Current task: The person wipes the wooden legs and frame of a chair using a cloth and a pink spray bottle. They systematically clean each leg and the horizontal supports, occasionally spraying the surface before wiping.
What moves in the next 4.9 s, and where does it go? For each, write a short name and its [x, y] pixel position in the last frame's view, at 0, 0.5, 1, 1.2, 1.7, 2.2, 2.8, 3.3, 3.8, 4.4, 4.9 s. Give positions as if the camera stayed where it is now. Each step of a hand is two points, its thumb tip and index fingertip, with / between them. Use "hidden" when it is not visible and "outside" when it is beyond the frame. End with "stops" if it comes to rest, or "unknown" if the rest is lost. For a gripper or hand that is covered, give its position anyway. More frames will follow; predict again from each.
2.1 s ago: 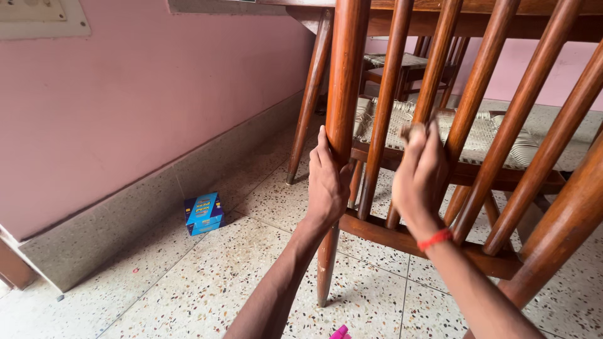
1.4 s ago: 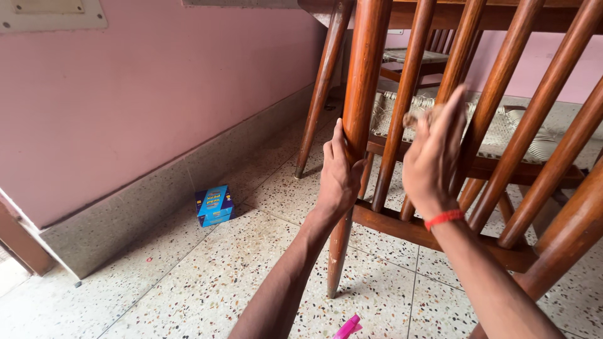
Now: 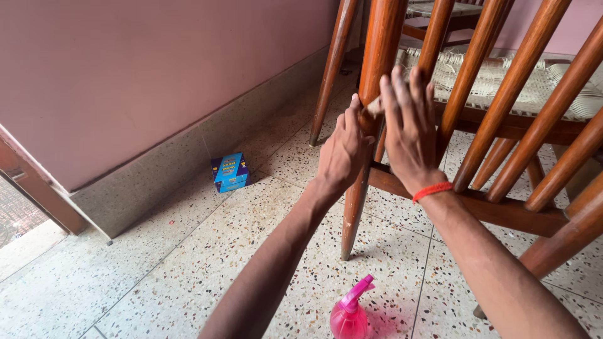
brown cleaning cloth: [379, 105] [390, 89] [403, 86] [403, 87] [382, 99] [364, 103] [364, 92] [371, 111] [367, 117] [368, 130] [373, 91]
left hand: [366, 138]/[351, 100] [369, 112]/[364, 91] [380, 105]/[377, 90] [404, 105]/[386, 77] [379, 106]/[375, 88] [347, 101]/[339, 82] [368, 89]/[355, 75] [372, 112]/[359, 91] [367, 121]/[357, 98] [370, 145]/[352, 115] [377, 112]/[363, 82]
right hand: [389, 107]/[385, 81] [404, 94]/[402, 63] [383, 99]/[443, 63] [375, 106]/[440, 67] [401, 119]/[403, 80] [380, 136]/[390, 83] [389, 164]/[389, 124] [401, 179]/[400, 154] [394, 176]/[402, 156] [393, 169]/[393, 153] [398, 167]/[391, 155]

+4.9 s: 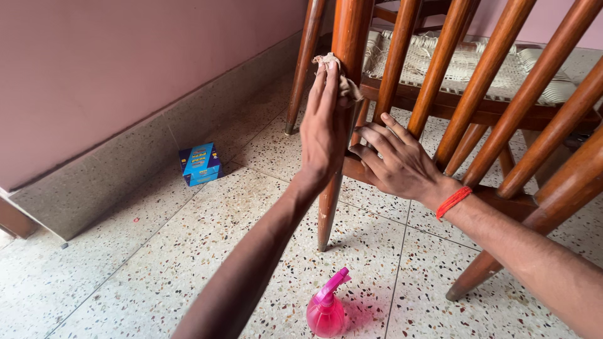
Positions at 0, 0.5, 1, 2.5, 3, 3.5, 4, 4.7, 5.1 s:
brown cleaning cloth: [337, 80] [340, 111] [348, 102] [340, 77] [324, 99] [326, 139] [317, 107] [330, 87] [338, 74]
left hand: [343, 104]/[326, 70] [336, 134]/[352, 116] [345, 143]/[366, 122] [349, 90]/[319, 57] [327, 98]/[325, 83] [333, 146]/[317, 123] [333, 143]/[314, 104] [344, 109]/[333, 75] [343, 87]/[325, 58]
right hand: [365, 162]/[359, 150] [366, 164]/[369, 154] [356, 172]/[365, 153] [358, 175]/[364, 151] [365, 147]/[368, 145] [352, 147]/[349, 134] [338, 155]/[334, 117] [350, 125]/[352, 116] [352, 89]/[343, 74]

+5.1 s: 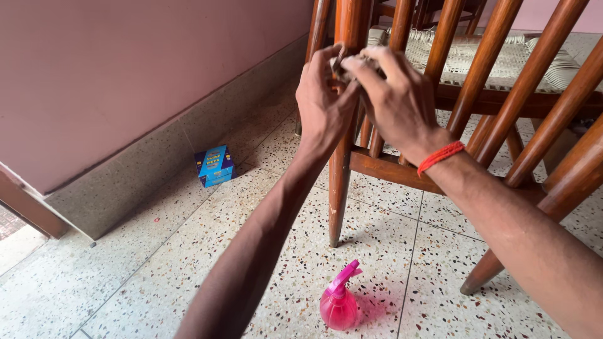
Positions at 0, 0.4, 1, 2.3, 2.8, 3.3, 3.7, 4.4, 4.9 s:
brown cleaning cloth: [349, 64] [353, 109] [343, 136] [354, 123] [352, 134] [344, 93] [343, 75] [363, 92] [360, 90]
left hand: [353, 76]/[336, 49] [362, 121]/[359, 98] [326, 118]/[323, 86] [337, 102]/[342, 111] [337, 117]/[341, 126] [319, 71]/[344, 74] [323, 74]/[343, 82] [326, 81]/[336, 81] [324, 74]/[328, 64]
right hand: [362, 78]/[353, 64] [364, 125]/[365, 112] [347, 142]/[347, 134] [364, 125]/[362, 118] [364, 139]/[363, 139] [358, 114]/[349, 97] [350, 87]/[349, 79] [335, 139]/[365, 91] [328, 100]/[360, 80]

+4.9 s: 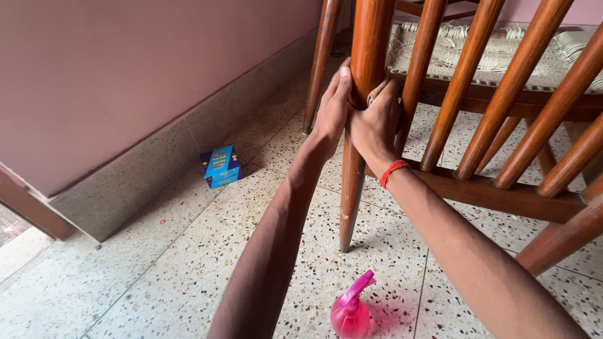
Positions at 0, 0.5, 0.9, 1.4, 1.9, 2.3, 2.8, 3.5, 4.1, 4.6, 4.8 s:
brown cleaning cloth: [377, 91] [378, 93] [379, 94] [379, 102] [338, 93] [337, 123] [352, 12] [341, 140] [339, 194] [343, 199] [352, 190]
left hand: [339, 74]/[343, 64] [342, 66]/[374, 77] [344, 64]/[372, 67] [344, 65]/[370, 74] [335, 104]/[341, 99] [333, 127]/[347, 138] [380, 20]/[338, 3] [374, 168]/[335, 133] [340, 207]/[343, 194] [350, 199]/[347, 207] [361, 193]/[355, 192]
right hand: [343, 101]/[376, 81] [348, 114]/[388, 82] [338, 140]/[388, 95] [361, 131]/[396, 81] [399, 80]/[439, 34] [397, 84]/[431, 47] [397, 83]/[432, 45] [396, 89]/[436, 55] [395, 90]/[434, 57] [391, 96]/[434, 54] [401, 122]/[449, 58]

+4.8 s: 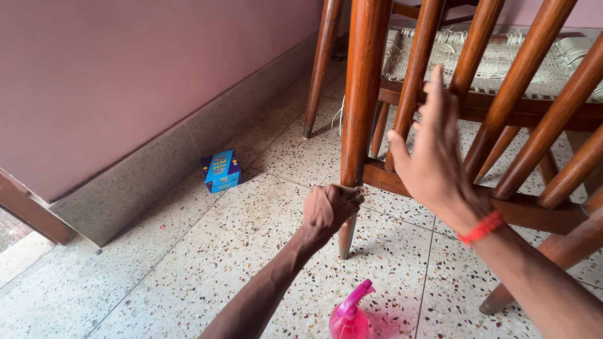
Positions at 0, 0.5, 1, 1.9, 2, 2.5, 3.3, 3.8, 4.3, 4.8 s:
brown cleaning cloth: [349, 196] [350, 190] [311, 168] [268, 124] [270, 120] [263, 99] [393, 134] [339, 148] [257, 170] [353, 180]
wooden chair with torn woven seat: [485, 77] [485, 77] [454, 77] [397, 88] [394, 84] [389, 85] [397, 85] [389, 90] [351, 106] [342, 106]
left hand: [358, 199]/[352, 198] [359, 190]/[348, 193] [320, 164]/[320, 167] [269, 123]/[278, 124] [271, 122]/[276, 118] [261, 100]/[247, 86] [296, 124]/[274, 111] [259, 127]/[253, 119] [195, 116]/[166, 98] [210, 129]/[157, 129]
right hand: [398, 130]/[447, 68] [546, 101]/[583, 75] outside/[598, 86] [312, 78]/[338, 57] [299, 77]/[333, 46] [275, 109]/[284, 69] [397, 140]/[410, 133] [343, 150]/[357, 145] [279, 166]/[257, 146] [377, 180]/[363, 168]

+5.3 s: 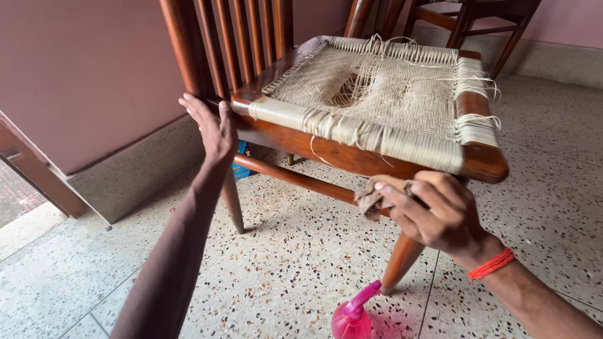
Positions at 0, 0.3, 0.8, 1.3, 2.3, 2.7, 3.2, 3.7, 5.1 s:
brown cleaning cloth: [379, 196] [417, 197] [372, 163] [398, 176] [386, 166] [337, 145] [321, 145] [317, 145] [267, 136]
left hand: [223, 100]/[184, 91] [216, 100]/[184, 88] [370, 178]/[367, 153] [340, 152]/[333, 152] [371, 167]/[384, 179] [323, 152]/[331, 163] [328, 149]/[317, 141] [322, 155]/[325, 146] [272, 145]/[256, 140]
right hand: [396, 198]/[393, 189] [432, 199]/[430, 188] [376, 166]/[378, 158] [408, 185]/[411, 176] [389, 177]/[389, 164] [336, 160]/[331, 141] [359, 177]/[335, 147] [387, 207]/[384, 202] [360, 192]/[359, 191]

